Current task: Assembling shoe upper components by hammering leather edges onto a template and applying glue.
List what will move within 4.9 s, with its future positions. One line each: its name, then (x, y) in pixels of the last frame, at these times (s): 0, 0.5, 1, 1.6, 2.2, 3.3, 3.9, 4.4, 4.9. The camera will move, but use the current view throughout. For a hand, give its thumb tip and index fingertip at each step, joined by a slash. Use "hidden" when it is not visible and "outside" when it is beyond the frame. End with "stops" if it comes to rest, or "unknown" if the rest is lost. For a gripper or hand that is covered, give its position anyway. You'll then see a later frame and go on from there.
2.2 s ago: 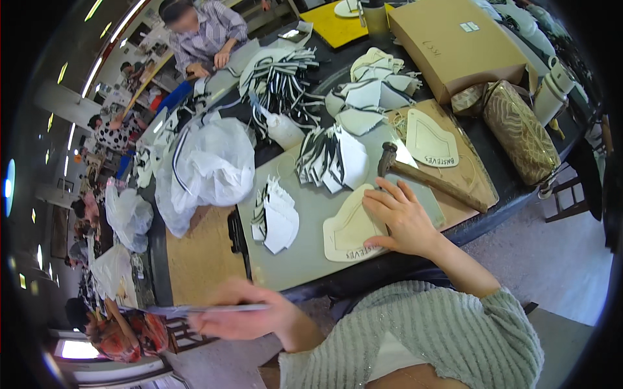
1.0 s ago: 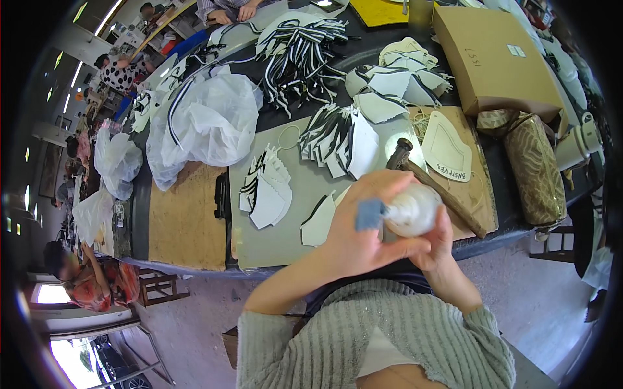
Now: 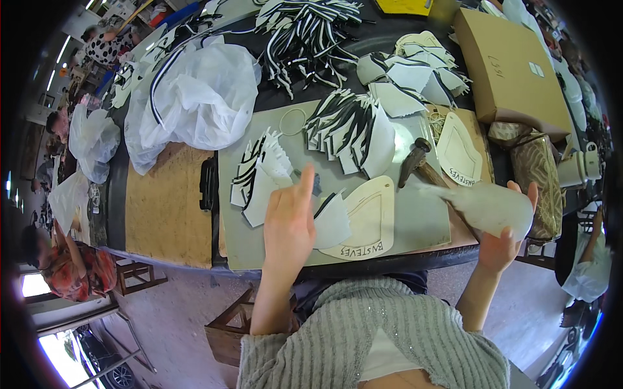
translucent glue squeeze bottle: (487, 209) (476, 213) (427, 215) (452, 189) (502, 210) (478, 190) (467, 207) (477, 194) (465, 227)
white black-edged leather pieces: (331, 223) (331, 223) (326, 218) (354, 223) (342, 229) (352, 239) (354, 242) (353, 235) (359, 233)
left hand: (308, 201)/(307, 177) (331, 242)/(312, 220) (329, 202)/(307, 186) (342, 227)/(340, 227) (332, 234)/(330, 230) (338, 244)/(337, 223) (330, 245)/(335, 223) (333, 243)/(333, 216) (344, 240)/(346, 217)
right hand: (516, 230)/(531, 185) (495, 238)/(496, 175) (466, 203)/(421, 185) (498, 197)/(468, 170) (534, 243)/(547, 196) (507, 212)/(506, 173) (500, 226)/(504, 181) (508, 214)/(504, 179) (489, 265)/(506, 195)

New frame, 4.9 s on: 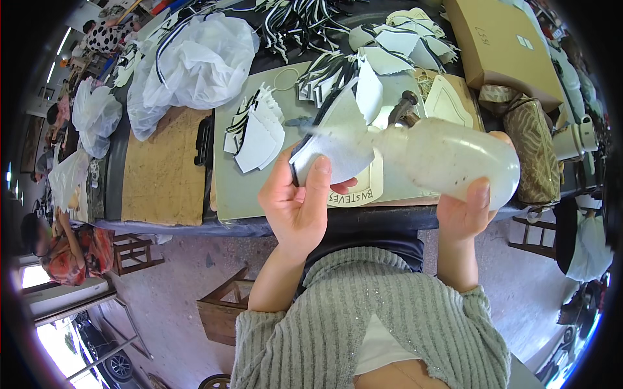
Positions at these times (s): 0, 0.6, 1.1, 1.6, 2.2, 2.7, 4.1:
translucent glue squeeze bottle: (453, 161) (465, 171) (464, 179) (474, 179) (468, 115) (473, 127) (432, 104)
white black-edged leather pieces: (337, 142) (334, 142) (331, 142) (332, 146) (265, 60) (277, 40) (305, 40)
left hand: (325, 161)/(327, 142) (325, 160)/(327, 141) (323, 160)/(325, 141) (320, 162)/(318, 140) (255, 59)/(255, 56) (271, 46)/(267, 43) (368, 98)/(369, 96)
right hand: (481, 186)/(491, 130) (482, 214)/(508, 151) (476, 229)/(510, 161) (476, 203)/(522, 156) (482, 127)/(454, 104) (478, 131)/(450, 111) (464, 108)/(420, 87)

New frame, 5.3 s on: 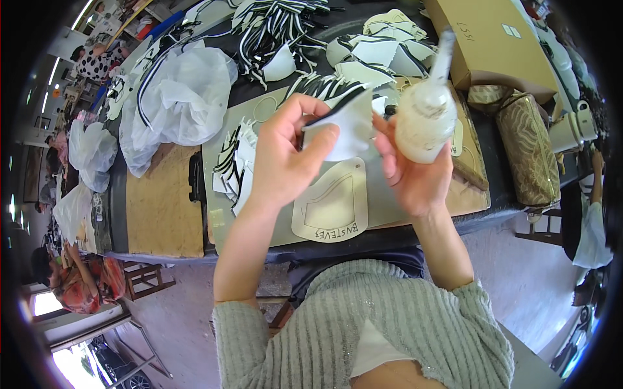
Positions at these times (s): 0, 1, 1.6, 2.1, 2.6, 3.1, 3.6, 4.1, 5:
translucent glue squeeze bottle: (425, 119) (457, 168) (455, 186) (429, 233) (463, 188) (454, 207) (460, 135) (462, 135) (439, 150)
white black-edged leather pieces: (344, 125) (315, 153) (317, 143) (325, 133) (316, 143) (316, 148) (322, 154) (277, 65) (281, 66)
left hand: (336, 128)/(327, 116) (306, 162)/(305, 136) (308, 155)/(306, 132) (307, 154)/(305, 138) (305, 160)/(299, 134) (303, 161)/(299, 137) (313, 168)/(311, 145) (252, 81)/(229, 70) (278, 62)/(277, 45)
right hand: (452, 122)/(400, 104) (484, 192)/(505, 145) (460, 222)/(499, 175) (448, 295)/(489, 217) (456, 256)/(507, 180) (433, 268)/(505, 196) (491, 153)/(496, 131) (488, 145)/(471, 120) (467, 149)/(446, 131)

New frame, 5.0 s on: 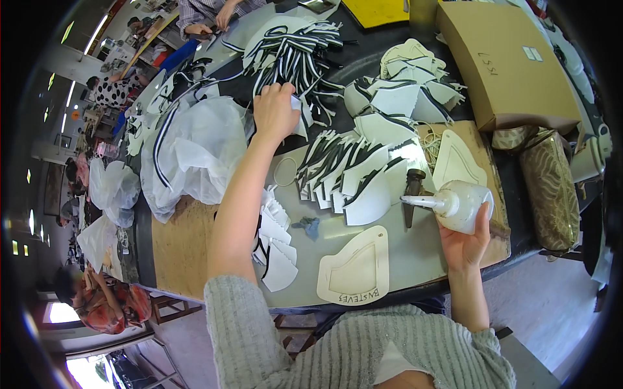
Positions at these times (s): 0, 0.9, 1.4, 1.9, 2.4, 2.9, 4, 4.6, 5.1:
translucent glue squeeze bottle: (460, 206) (469, 200) (469, 195) (469, 195) (473, 195) (473, 191) (478, 191) (509, 243) (499, 249)
cream template marked BNSTEVE3: (354, 269) (354, 269) (354, 269) (357, 278) stops
glossy black white-backed leather pieces: hidden (363, 166) (366, 166) (392, 200) (399, 214) stops
white black-edged leather pieces: hidden hidden hidden hidden hidden (366, 174) (394, 195) (373, 233) (371, 228)
left hand: (294, 110)/(291, 92) (283, 161)/(279, 146) (348, 190)/(346, 167) (366, 218)/(367, 213) (362, 199)/(366, 182) (367, 169)/(354, 159) (388, 223)/(384, 210) (362, 257)/(357, 233) (354, 248)/(356, 228)
right hand: (489, 205)/(469, 184) (497, 200)/(469, 178) (497, 197)/(467, 175) (497, 198)/(466, 175) (500, 198)/(471, 175) (499, 194)/(468, 171) (504, 200)/(463, 178) (532, 270)/(545, 224) (520, 279)/(542, 227)

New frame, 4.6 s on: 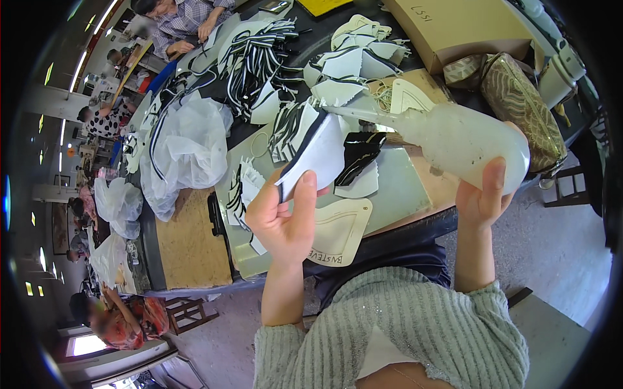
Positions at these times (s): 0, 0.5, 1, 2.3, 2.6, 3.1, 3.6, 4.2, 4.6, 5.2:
translucent glue squeeze bottle: (465, 146) (456, 154) (438, 180) (451, 161) (448, 167) (438, 145) (441, 132) stops
white black-edged leather pieces: (317, 156) (312, 151) (299, 142) (299, 152) (298, 152) (319, 149) (241, 106) (267, 106) (256, 102) (256, 102)
white black-edged leather pieces: hidden hidden hidden hidden hidden hidden hidden hidden (312, 133) (333, 148)
left hand: (311, 178)/(305, 160) (303, 170)/(303, 156) (305, 168)/(299, 151) (300, 174)/(290, 151) (299, 178)/(290, 155) (309, 183)/(303, 161) (237, 117)/(237, 113) (263, 124)/(254, 112) (310, 150)/(293, 138) (314, 158)/(313, 149)
right hand: (498, 161)/(503, 122) (487, 174)/(500, 125) (453, 210)/(480, 153) (462, 189)/(500, 149) (460, 198)/(503, 155) (438, 167)/(477, 129) (462, 133)/(433, 118) stops

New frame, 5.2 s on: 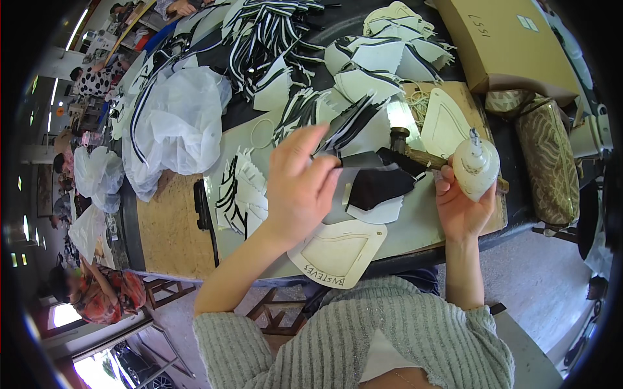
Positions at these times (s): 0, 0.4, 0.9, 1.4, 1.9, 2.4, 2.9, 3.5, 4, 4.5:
translucent glue squeeze bottle: (475, 167) (474, 166) (476, 166) (478, 164) (470, 173) (460, 174) (481, 189) (472, 191) (444, 227) (459, 211)
white black-edged leather pieces: (356, 160) (290, 123) (280, 118) (281, 121) (296, 135) (307, 147) (308, 153) (310, 160) (317, 146) (319, 144)
left hand: (331, 167)/(332, 157) (283, 139)/(280, 138) (271, 137)/(265, 140) (284, 139)/(274, 143) (297, 156)/(293, 137) (306, 172)/(304, 148) (303, 175)/(303, 150) (306, 183)/(304, 157) (311, 171)/(316, 152) (316, 164)/(322, 155)
right hand: (497, 171)/(469, 146) (497, 171)/(468, 145) (497, 171)/(467, 145) (497, 169)/(468, 143) (505, 199)/(504, 150) (490, 200)/(506, 145) (486, 222)/(528, 177) (476, 232)/(518, 184) (460, 284)/(497, 202) (460, 255)/(498, 200)

